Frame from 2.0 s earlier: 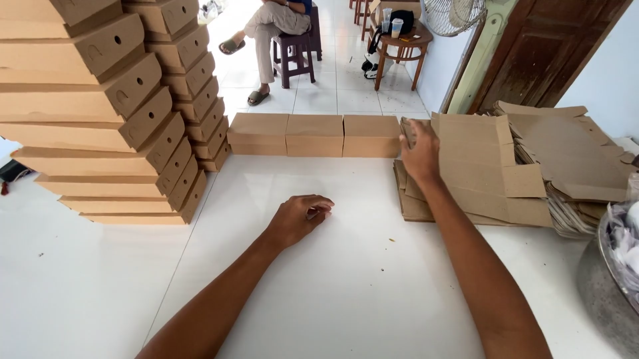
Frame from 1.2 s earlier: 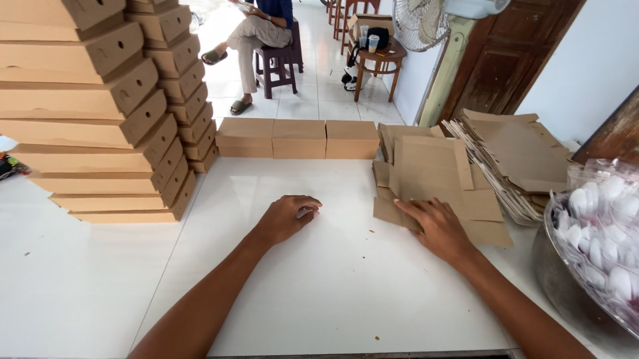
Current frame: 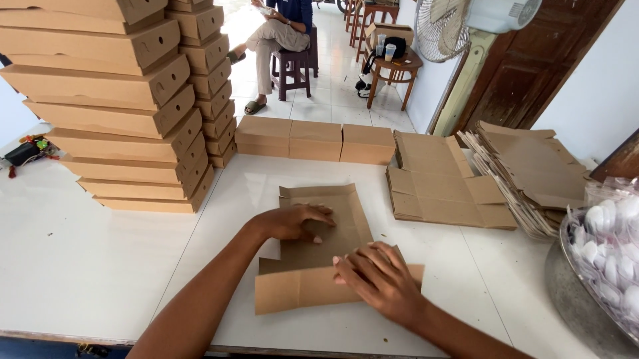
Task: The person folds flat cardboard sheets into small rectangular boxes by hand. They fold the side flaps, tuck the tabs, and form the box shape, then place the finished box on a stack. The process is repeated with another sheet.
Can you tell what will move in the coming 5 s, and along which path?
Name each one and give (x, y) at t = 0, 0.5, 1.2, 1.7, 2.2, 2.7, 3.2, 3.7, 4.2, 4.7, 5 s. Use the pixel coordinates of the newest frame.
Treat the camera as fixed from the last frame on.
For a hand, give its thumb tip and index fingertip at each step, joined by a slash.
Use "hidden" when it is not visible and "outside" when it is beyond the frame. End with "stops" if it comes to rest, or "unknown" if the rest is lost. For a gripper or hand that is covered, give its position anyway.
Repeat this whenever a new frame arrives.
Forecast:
flat brown cardboard box blank: (324, 251) (318, 256) (324, 281) (320, 270) (318, 259) (322, 259) (318, 259) (318, 254) stops
left hand: (320, 243)/(334, 226) (345, 321)/(353, 280) (291, 353)/(303, 319) (269, 295)/(263, 260) (275, 279)/(251, 241) (298, 290)/(291, 256) (293, 292)/(287, 259) (346, 286)/(344, 249) (310, 276)/(298, 237) (342, 257)/(357, 235) (331, 237)/(339, 212)
right hand: (335, 273)/(337, 260) (341, 259)/(339, 261) (370, 291)/(355, 275) (376, 278)/(381, 274) (375, 260)/(367, 242) (336, 303)/(323, 262) (348, 287)/(341, 246) (352, 285)/(348, 244) (356, 276)/(354, 237) (361, 271)/(359, 234) (362, 271)/(362, 234)

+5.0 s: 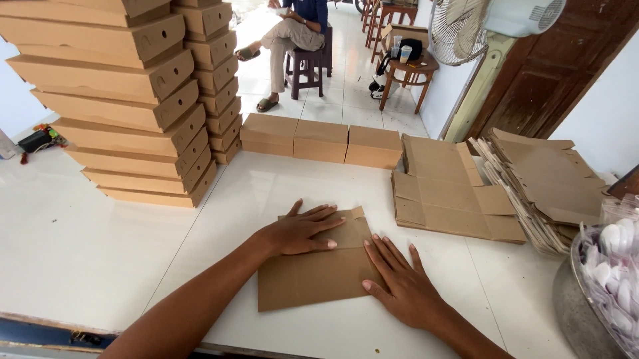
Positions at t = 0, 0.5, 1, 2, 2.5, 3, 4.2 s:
flat brown cardboard box blank: (323, 259) (324, 257) (316, 252) (331, 269) (345, 279) (352, 280) (353, 280)
left hand: (335, 243)/(344, 218) (328, 234)/(331, 203) (301, 210)/(303, 187) (315, 211)/(316, 200) (329, 223)/(338, 207) (322, 215)/(323, 205) (310, 215)/(305, 203)
right hand: (365, 281)/(366, 242) (369, 282)/(378, 236) (375, 286)/(376, 295) (359, 316)/(357, 295) (317, 220)/(326, 197) (347, 222)/(353, 202) (349, 223)/(352, 203)

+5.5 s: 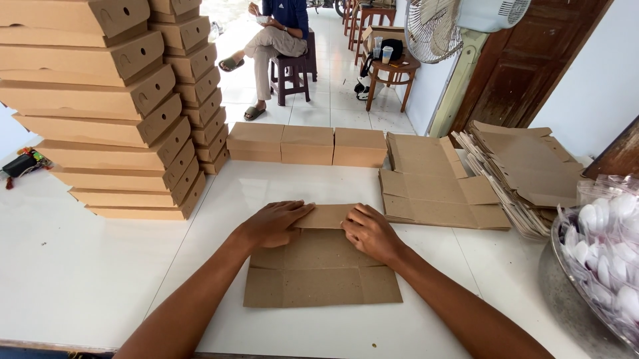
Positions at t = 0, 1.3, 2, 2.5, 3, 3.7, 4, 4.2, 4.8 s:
left hand: (298, 228)/(311, 206) (319, 238)/(314, 213) (314, 225)/(318, 208) (315, 257)/(310, 211) (283, 190)/(282, 164) (286, 209)/(290, 190) (287, 212)/(288, 192) (306, 250)/(313, 198) (252, 236)/(290, 229)
right hand: (349, 223)/(348, 232) (328, 227)/(329, 209) (331, 235)/(330, 214) (346, 247)/(343, 220) (356, 252)/(353, 219) (346, 280)/(330, 253) (322, 339)/(298, 304) (324, 355)/(302, 301) (333, 310)/(322, 295)

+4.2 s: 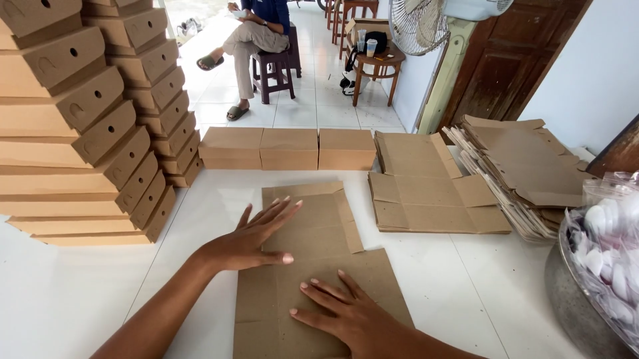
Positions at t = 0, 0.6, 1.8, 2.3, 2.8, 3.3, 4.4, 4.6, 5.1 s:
flat brown cardboard box blank: (315, 271) (318, 261) (336, 259) (332, 259) (330, 259) (334, 259) (332, 257) (337, 260) (339, 260)
left hand: (295, 260)/(300, 203) (236, 247)/(277, 237) (295, 297)/(292, 272) (284, 337)/(327, 255) (302, 289)/(323, 258) (298, 322)/(326, 256) (260, 298)/(291, 273) (294, 276)/(297, 271) (319, 282)/(327, 241)
right hand: outside/(293, 315) (326, 326)/(314, 309) (304, 355)/(299, 340) (311, 348)/(306, 341) (314, 348)/(303, 339) (314, 344)/(308, 338) (320, 349)/(306, 332) (319, 352)/(310, 341) (317, 358)/(322, 354)

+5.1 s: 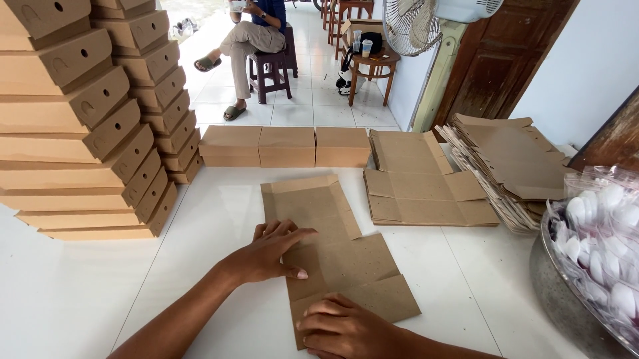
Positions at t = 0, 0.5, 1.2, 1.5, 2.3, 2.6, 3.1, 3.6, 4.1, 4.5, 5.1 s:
left hand: (308, 276)/(317, 237) (294, 289)/(311, 243) (291, 276)/(307, 233) (294, 276)/(309, 230) (278, 267)/(298, 231) (274, 239)/(289, 233) (299, 240)/(303, 211) (297, 258)/(299, 206) (291, 233)/(296, 209) (300, 221)/(282, 188) (307, 233)/(305, 196)
right hand: (304, 350)/(309, 347) (310, 334)/(293, 326) (311, 332)/(294, 320) (311, 333)/(295, 322) (313, 329)/(295, 319) (313, 329)/(294, 318) (313, 329)/(295, 320) (313, 328)/(296, 319) (313, 327)/(295, 317) (314, 323)/(297, 314) (316, 329)/(297, 320)

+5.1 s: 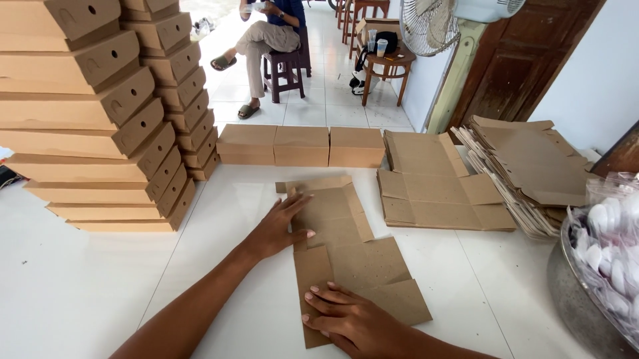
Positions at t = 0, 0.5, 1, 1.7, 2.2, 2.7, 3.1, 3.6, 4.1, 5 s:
left hand: (314, 233)/(314, 196) (317, 226)/(314, 197) (313, 227)/(315, 204) (318, 237)/(312, 209) (315, 264)/(318, 218) (312, 261)/(319, 219) (318, 259)/(320, 220) (279, 203)/(273, 186) (301, 203)/(296, 182) (315, 202)/(299, 183)
right hand: (321, 330)/(302, 320) (317, 332)/(301, 323) (314, 339)/(305, 326) (312, 328)/(293, 304) (311, 338)/(298, 297) (311, 337)/(289, 314) (315, 339)/(292, 314) (310, 336)/(293, 311) (311, 346)/(288, 324) (308, 339)/(288, 324)

